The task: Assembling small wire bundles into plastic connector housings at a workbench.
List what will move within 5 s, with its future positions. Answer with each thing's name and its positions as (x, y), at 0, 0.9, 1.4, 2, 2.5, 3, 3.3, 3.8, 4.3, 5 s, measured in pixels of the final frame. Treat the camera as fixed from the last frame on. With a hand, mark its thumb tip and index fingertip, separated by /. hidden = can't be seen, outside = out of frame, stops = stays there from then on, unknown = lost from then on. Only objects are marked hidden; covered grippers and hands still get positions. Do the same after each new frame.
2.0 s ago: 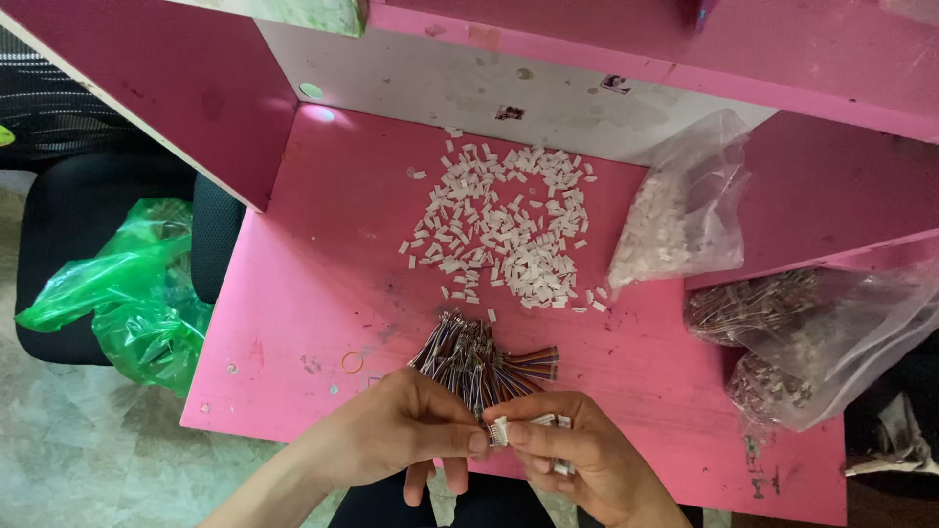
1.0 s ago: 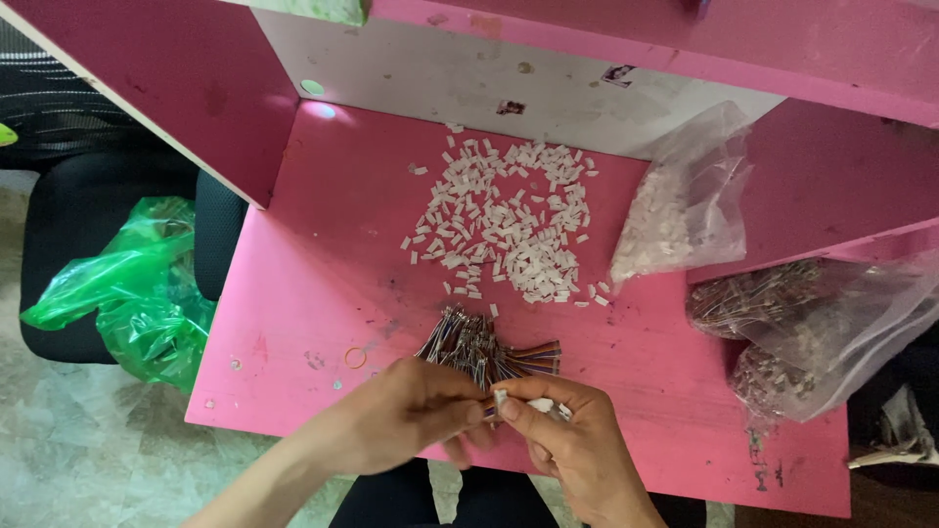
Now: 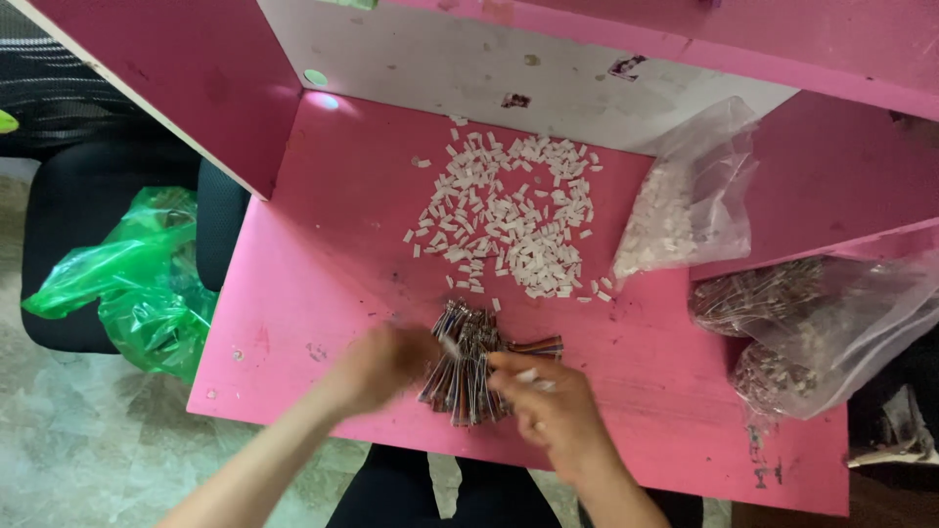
multicolored ribbon cable: (437, 346) (353, 319) stops
multicolored ribbon cable: hidden (504, 359) (490, 360) (460, 444) (469, 390) (495, 409) (495, 415) (488, 407) (489, 403) (490, 397)
handful of white connector housings: (536, 381) (524, 402) (518, 413) (546, 394) (538, 409) (541, 431) (548, 425) (558, 430) (563, 428) (554, 398)
left hand: (423, 364)/(431, 361) (466, 393)/(465, 377) (489, 390)/(503, 382) (498, 403)/(506, 422) (470, 379)/(489, 394) (493, 414)/(502, 430) (490, 419)/(499, 435) (480, 412)/(483, 431) (483, 415)/(480, 429) (484, 395)/(476, 414)
right hand: (501, 382)/(493, 365) (477, 377)/(478, 410) (484, 421)/(471, 424) (496, 388)/(490, 386) (548, 368)/(496, 349) (515, 379)/(501, 390) (511, 398)/(489, 392) (524, 398)/(503, 389) (528, 399)/(508, 383) (514, 396)/(507, 384)

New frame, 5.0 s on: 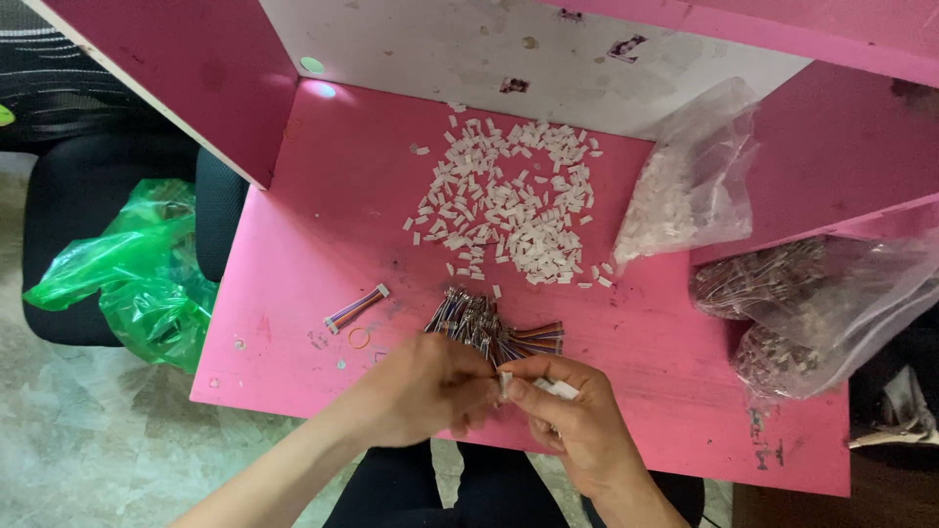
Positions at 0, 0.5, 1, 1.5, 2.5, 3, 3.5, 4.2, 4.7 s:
multicolored ribbon cable: (491, 389) (482, 382) (479, 384) (479, 381) (479, 372) (475, 375) (362, 312) stops
handful of white connector housings: (556, 389) (542, 387) (536, 391) (536, 388) (545, 402) (536, 396) (546, 394) (532, 397) (514, 404)
left hand: (486, 386)/(478, 406) (485, 390)/(476, 407) (476, 394)/(470, 396) (476, 385)/(466, 388) (477, 383)/(471, 378) (478, 388)/(471, 386) (437, 369)/(407, 366) (408, 317)/(444, 350) (472, 357)/(486, 359)
right hand: (516, 387)/(508, 375) (499, 382)/(494, 372) (493, 388)/(487, 377) (497, 381)/(490, 375) (514, 368)/(503, 359) (498, 372)/(490, 363) (536, 350)/(513, 359) (492, 391)/(486, 399) (475, 409)/(473, 408)

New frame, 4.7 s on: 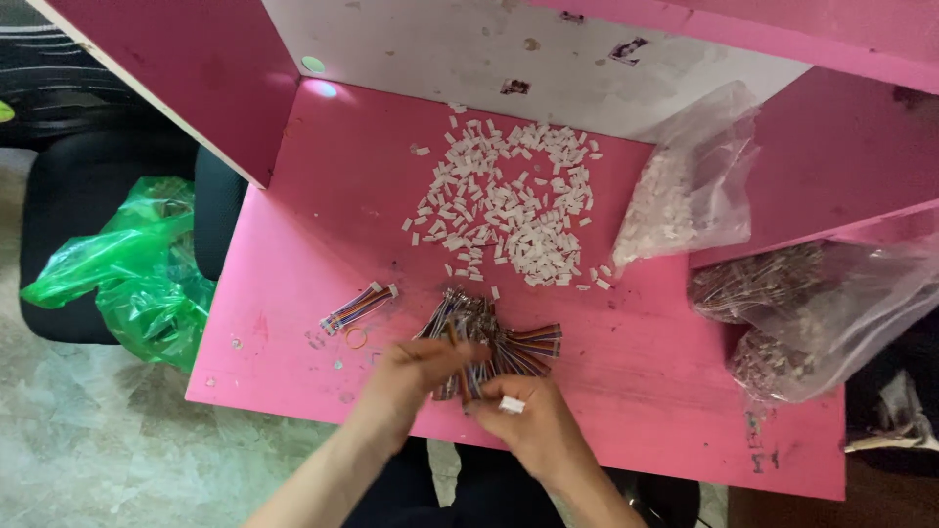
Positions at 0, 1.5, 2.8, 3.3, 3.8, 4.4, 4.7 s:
multicolored ribbon cable: (461, 364) (474, 398) (462, 407) (460, 409) (464, 406) (477, 394) (476, 389)
handful of white connector housings: (511, 405) (523, 393) (551, 410) (555, 410) (554, 409) (543, 390) (535, 392)
left hand: (469, 357)/(482, 359) (485, 400)/(499, 416) (476, 405)/(478, 426) (474, 404)/(472, 424) (472, 405)/(477, 424) (479, 404)/(477, 421) (474, 398)/(467, 411)
right hand: (471, 410)/(469, 409) (527, 353)/(486, 352) (515, 392)/(498, 388) (516, 402)/(499, 390) (518, 397)/(500, 389) (504, 391)/(496, 384) (494, 392)/(487, 380)

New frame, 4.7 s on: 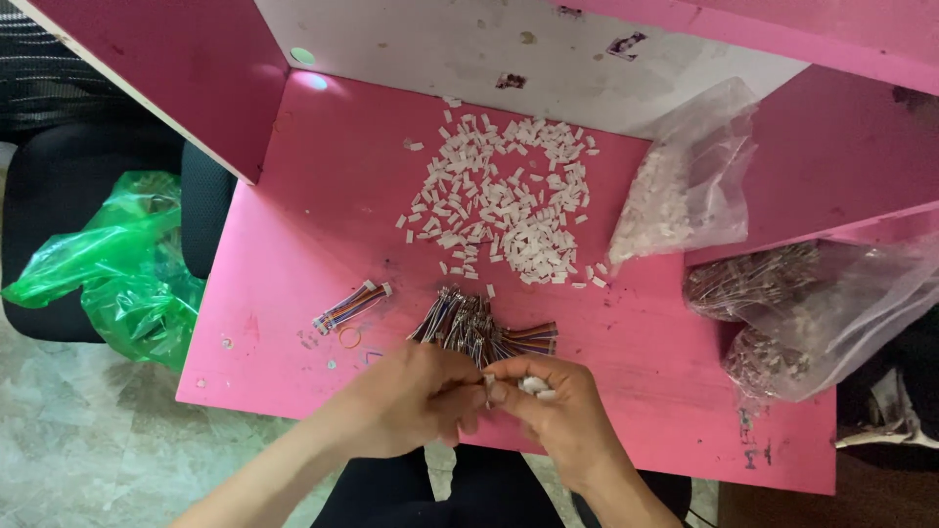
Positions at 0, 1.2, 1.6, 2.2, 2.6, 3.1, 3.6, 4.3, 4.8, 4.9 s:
multicolored ribbon cable: (477, 387) (330, 318) stops
multicolored ribbon cable: hidden hidden hidden (500, 356) (493, 348) (487, 368) (488, 447) (484, 452) (480, 451) (476, 452)
handful of white connector housings: (536, 389) (544, 399) (520, 399) (547, 409) (550, 406) (541, 420) (577, 399) (564, 428) (560, 430) (559, 419)
left hand: (474, 396)/(467, 408) (490, 407)/(461, 412) (491, 394)/(477, 402) (508, 356)/(524, 360) (508, 373)/(530, 370) (488, 349)/(514, 348) (520, 404)/(531, 417) (517, 409)/(535, 430) (511, 407)/(530, 418) (510, 410)/(526, 428)
right hand: (495, 389)/(487, 376) (522, 389)/(524, 381) (507, 392)/(514, 382) (510, 402)/(505, 411) (509, 401)/(508, 413) (499, 413)/(503, 427) (528, 390)/(519, 390) (530, 382)/(509, 385) (539, 381)/(510, 387) (526, 388)/(506, 391)

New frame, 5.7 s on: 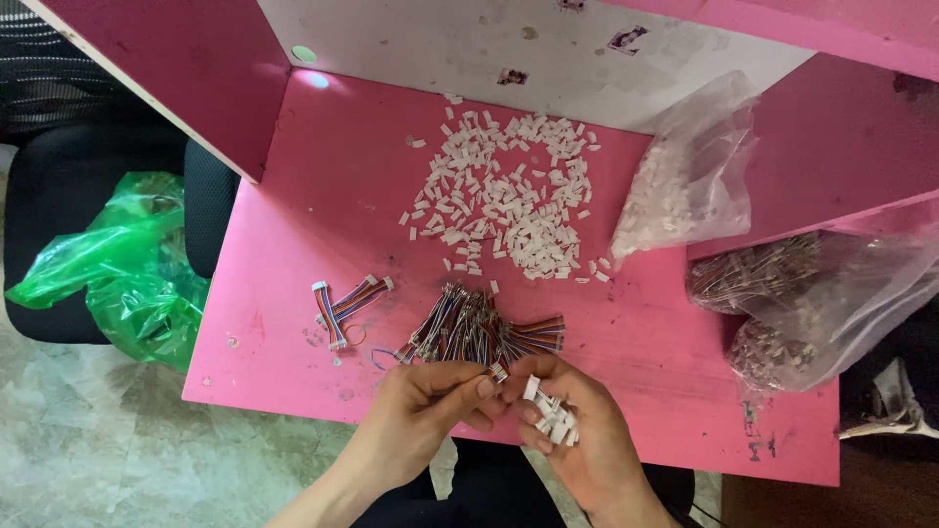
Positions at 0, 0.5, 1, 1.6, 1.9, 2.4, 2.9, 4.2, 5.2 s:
multicolored ribbon cable: (477, 386) (487, 393) (494, 394) (537, 396) (526, 418) (501, 396) (485, 392) (479, 385) (466, 384)
handful of white connector housings: (552, 414) (547, 403) (556, 400) (578, 419) (576, 427) (549, 387) (556, 402) (536, 385) (519, 383)
left hand: (482, 380)/(500, 387) (497, 393)/(512, 400) (502, 394)/(512, 407) (543, 397)/(557, 405) (535, 423)/(540, 427) (503, 399)/(506, 400) (484, 394)/(482, 414) (470, 386)/(466, 398) (459, 391)/(445, 408)
right hand: (552, 382)/(523, 368) (553, 359)/(510, 356) (546, 367)/(536, 362) (561, 377)/(531, 373) (543, 393)/(517, 394) (520, 393)/(503, 376) (521, 388)/(501, 384) (502, 388)/(495, 382) (491, 392)/(484, 385)

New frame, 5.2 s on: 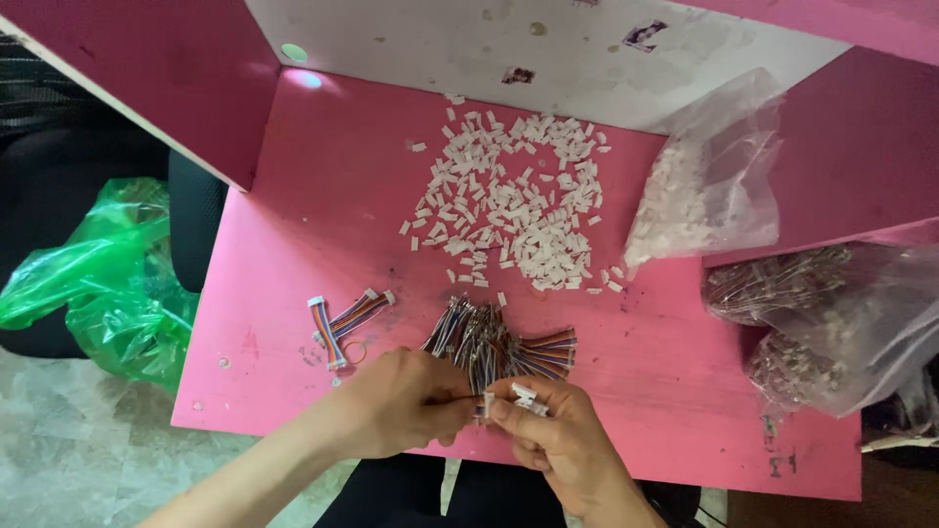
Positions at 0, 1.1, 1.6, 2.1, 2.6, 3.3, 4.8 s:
multicolored ribbon cable: (472, 402) (468, 400) (470, 395) (491, 385) (490, 387) (483, 383) (494, 372)
handful of white connector housings: (528, 399) (523, 399) (523, 393) (548, 415) (545, 410) (543, 391) (550, 383)
left hand: (465, 413)/(451, 430) (463, 417)/(454, 418) (474, 405)/(461, 400) (469, 403)/(483, 380) (489, 410)/(494, 388) (473, 398)/(468, 390) (486, 391)/(474, 384)
right hand: (499, 408)/(491, 400) (494, 407)/(485, 400) (492, 399)/(485, 392) (520, 382)/(508, 377) (518, 379)/(507, 375) (515, 384)/(506, 373) (522, 376)/(512, 364)

